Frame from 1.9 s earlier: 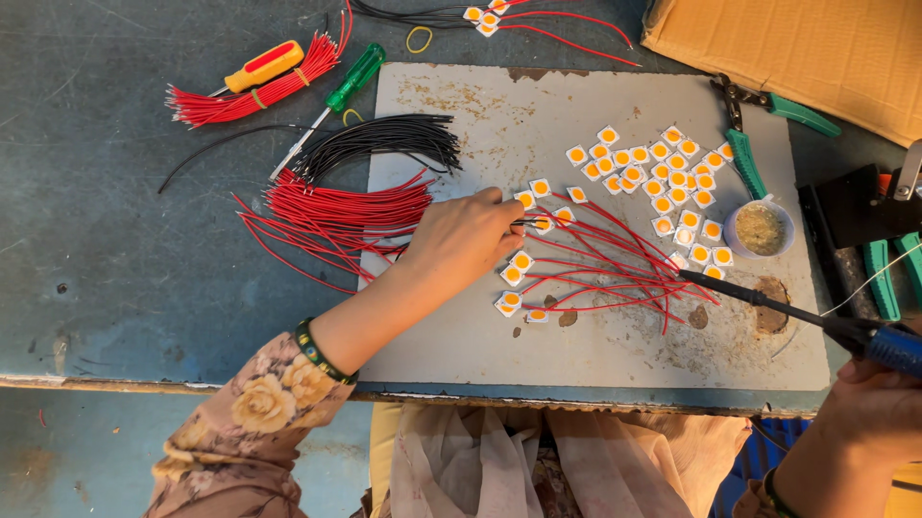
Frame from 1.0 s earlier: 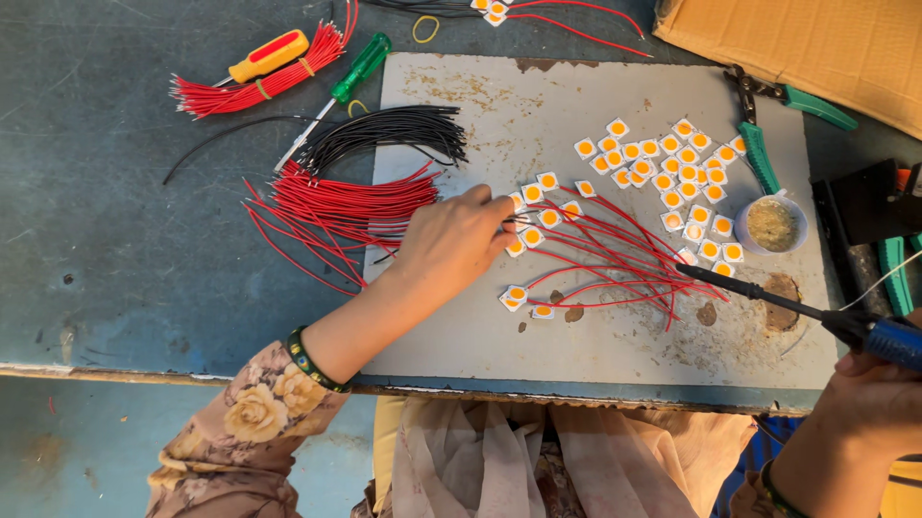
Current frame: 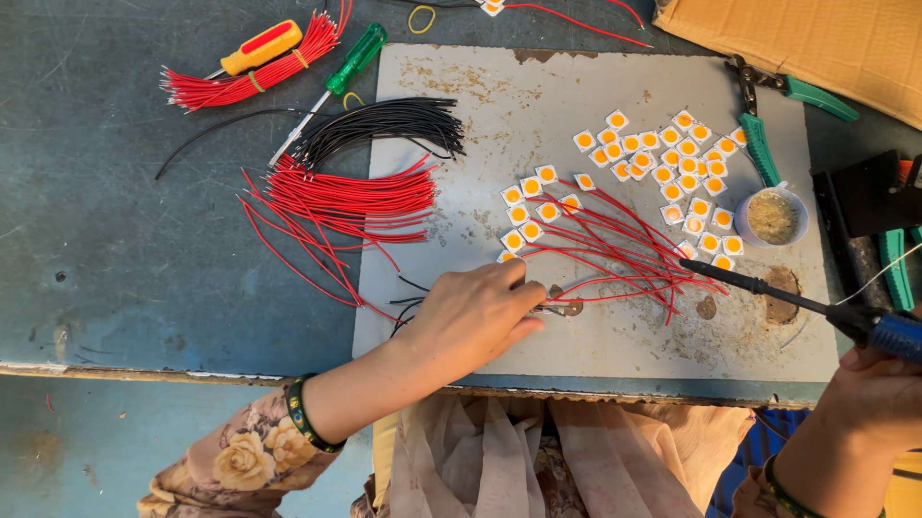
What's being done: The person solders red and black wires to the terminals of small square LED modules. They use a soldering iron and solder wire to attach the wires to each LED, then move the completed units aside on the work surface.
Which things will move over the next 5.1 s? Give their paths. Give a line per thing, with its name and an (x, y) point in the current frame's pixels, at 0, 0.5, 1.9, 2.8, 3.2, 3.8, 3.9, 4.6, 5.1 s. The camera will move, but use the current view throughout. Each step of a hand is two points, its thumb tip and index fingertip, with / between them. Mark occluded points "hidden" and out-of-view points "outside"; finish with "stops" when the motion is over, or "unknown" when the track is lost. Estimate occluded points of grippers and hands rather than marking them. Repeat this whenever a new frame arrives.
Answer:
blue soldering iron: (862, 325) (861, 326) (860, 325) (791, 325) (779, 333) (702, 341) (695, 344) (687, 351) (672, 349)
square LED module with red wire: (540, 305) (540, 305) (540, 305) (540, 305) (523, 305) (518, 299) stops
square LED module with red wire: (511, 293) (510, 295) (507, 279) (515, 275) stops
few black wires: (468, 304) (446, 292) (438, 298) (441, 337) (446, 305) (435, 318) stops
left hand: (535, 328)/(527, 308) (509, 314)/(508, 286) (485, 300)/(495, 293) (510, 367)/(499, 325) (513, 318)/(508, 288) (495, 321)/(491, 310) (496, 322)/(493, 307) (496, 322)/(494, 305) (500, 321)/(501, 302)
right hand: outside/(875, 361) outside/(873, 360) outside/(867, 350) (915, 341)/(836, 337) (919, 342)/(832, 345) (795, 357)/(765, 327) (781, 364)/(753, 333) (768, 371)/(740, 340) (732, 370)/(705, 333)

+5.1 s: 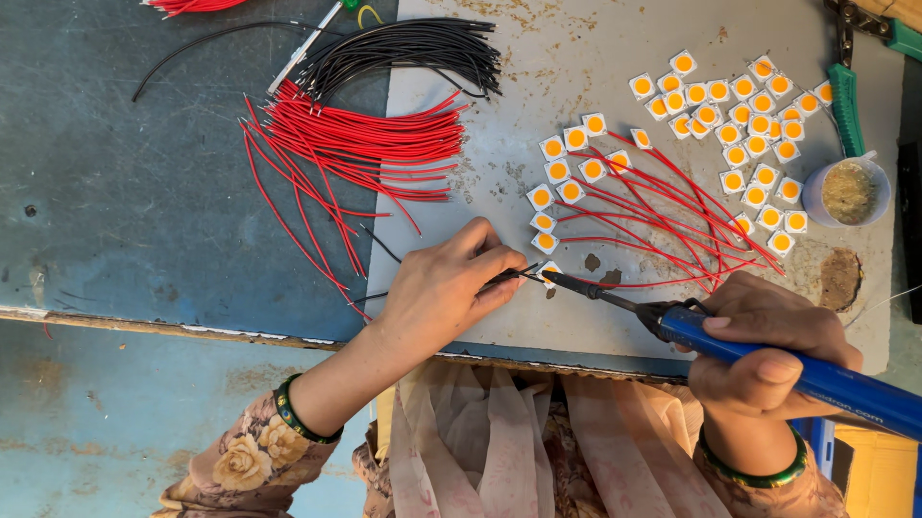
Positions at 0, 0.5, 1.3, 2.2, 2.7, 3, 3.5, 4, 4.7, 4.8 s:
blue soldering iron: (709, 334) (704, 329) (692, 328) (767, 340) (785, 334) (800, 330) (800, 323) (773, 333) (773, 326) (781, 325)
few black wires: (449, 283) (449, 285) (459, 278) (462, 274) (455, 269) (449, 245) (447, 259) (447, 265) (450, 259) (452, 259)
left hand: (516, 286)/(520, 266) (517, 287)/(520, 267) (525, 279)/(523, 261) (529, 277)/(527, 258) (520, 276)/(523, 259) (514, 245)/(528, 220) (514, 253)/(505, 238) (507, 268)/(506, 250) (518, 248)/(509, 230) (516, 242)/(504, 226)
right hand: (782, 366)/(745, 319) (770, 357)/(735, 313) (740, 346)/(721, 310) (898, 375)/(832, 347) outside/(850, 346) outside/(867, 342) outside/(867, 334) (903, 374)/(846, 334) (914, 369)/(848, 327) outside/(856, 322)

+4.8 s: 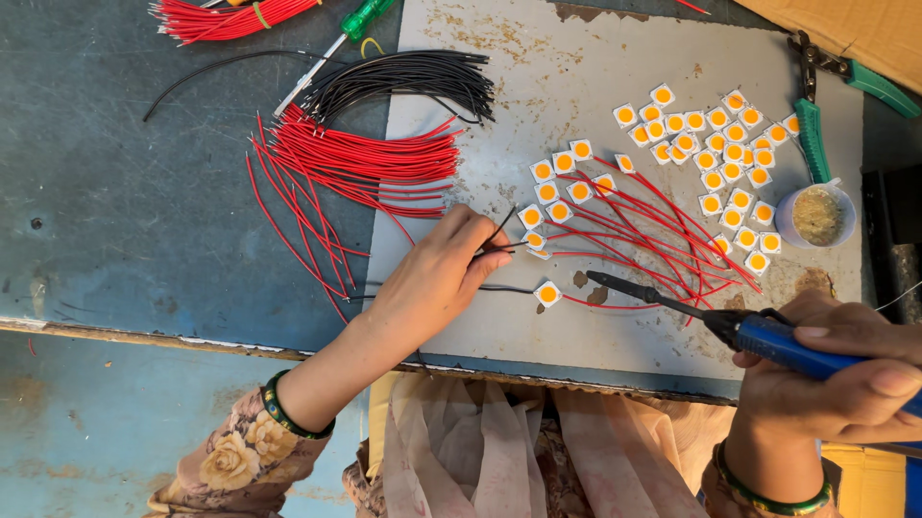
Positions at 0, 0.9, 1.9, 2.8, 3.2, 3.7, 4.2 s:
blue soldering iron: (761, 340) (762, 320) (715, 310) (689, 313) (689, 314) (677, 309) (659, 306)
left hand: (508, 259)/(497, 244) (523, 261)/(517, 235) (516, 273)/(510, 254) (520, 274)/(512, 255) stops
right hand: (891, 379)/(830, 338) (909, 370)/(834, 324) (821, 325)/(787, 297) (747, 330)/(730, 299) (744, 331)/(725, 300) (732, 317)/(716, 293) (687, 311)/(680, 292)

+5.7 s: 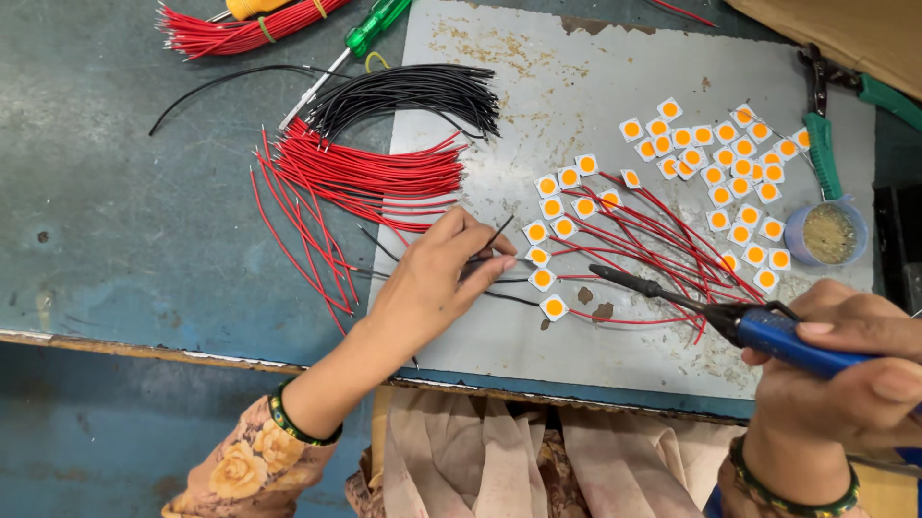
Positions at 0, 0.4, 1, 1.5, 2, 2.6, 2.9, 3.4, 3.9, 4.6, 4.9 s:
blue soldering iron: (764, 332) (707, 303) (684, 300) (672, 302) (656, 312) (661, 299) (682, 302) (662, 299) (694, 292) (661, 298) (650, 292)
left hand: (507, 266)/(505, 248) (508, 272)/(500, 258) (508, 278)/(503, 263) (511, 277)/(502, 264) (526, 276)/(514, 264) (528, 270)/(513, 262) stops
right hand: (903, 382)/(837, 326) (811, 325)/(782, 289) (753, 307)/(727, 282) (728, 307)/(712, 283) (697, 319)/(683, 294) (709, 303)/(705, 276) (742, 315)/(737, 285) (701, 304)/(692, 280) (757, 297)/(748, 278) (694, 299)/(688, 280) (680, 291)/(678, 277)

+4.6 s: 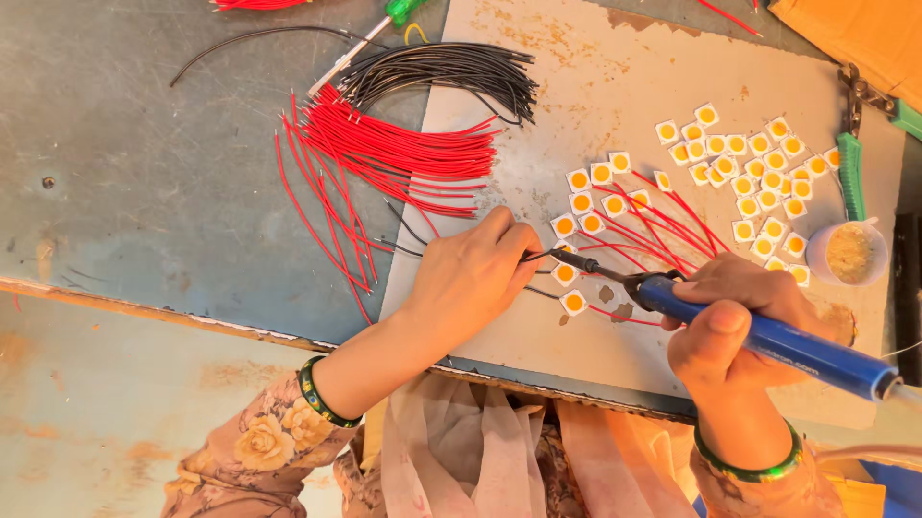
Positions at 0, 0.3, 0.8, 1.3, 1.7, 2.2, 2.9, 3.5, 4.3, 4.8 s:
blue soldering iron: (680, 304) (670, 297) (825, 304) (832, 304) (791, 275) (745, 242) (745, 232) (704, 254) (689, 266) (687, 266)
single black wire: hidden hidden hidden (449, 199) (454, 206) (476, 238) (475, 229) stops
left hand: (540, 264)/(529, 253) (540, 262)/(527, 252) (541, 263)/(525, 252) (505, 218)/(518, 193) (517, 231)/(525, 218) (533, 271)/(525, 216) (523, 241)/(520, 228) (531, 224)/(522, 212) stops
right hand: (717, 307)/(706, 288) (706, 298)/(697, 284) outside/(870, 319) outside/(874, 324) outside/(848, 288) (875, 243)/(806, 244) (858, 217)/(798, 232) (781, 253)/(751, 252) (752, 267)/(733, 265) (752, 266)/(735, 264)

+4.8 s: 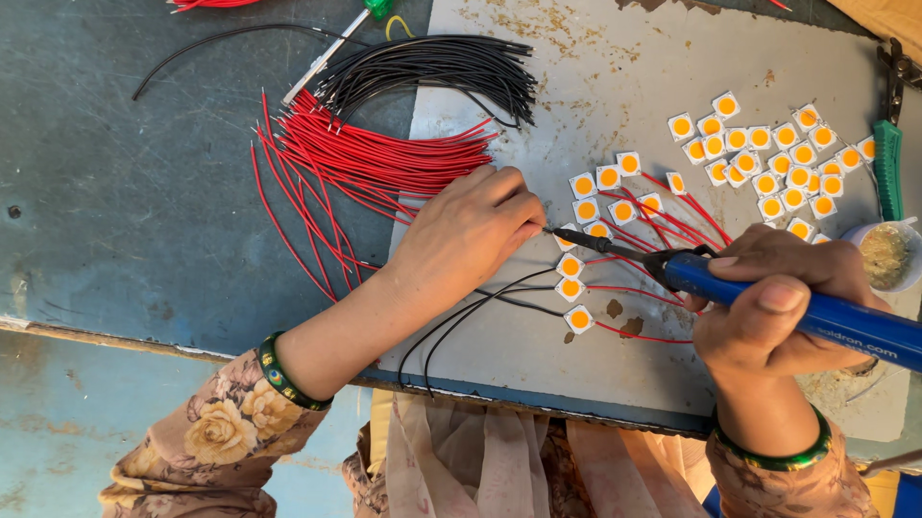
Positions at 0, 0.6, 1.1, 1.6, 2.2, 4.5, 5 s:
blue soldering iron: (703, 278) (706, 284) (733, 273) (896, 319) (881, 366) (912, 426) (891, 391)
square LED module with red wire: (579, 318) (579, 318) (579, 318) (579, 318) (565, 290) hidden hidden
few black wires: (486, 295) (486, 295) (486, 295) (486, 295) (469, 264) outside outside
single black wire: (473, 229) (474, 230) (474, 228) (505, 224) (460, 252) hidden hidden
left hand: (536, 232)/(528, 219) (538, 231)/(529, 221) (536, 231)/(527, 221) (514, 326)/(500, 207) (482, 269)/(472, 252) (575, 249)/(599, 213) (604, 210)/(620, 184)
right hand: (776, 285)/(755, 273) (783, 295)/(771, 272) (846, 299)/(804, 271) outside/(904, 350) outside/(887, 373) outside (908, 397)/(900, 383)

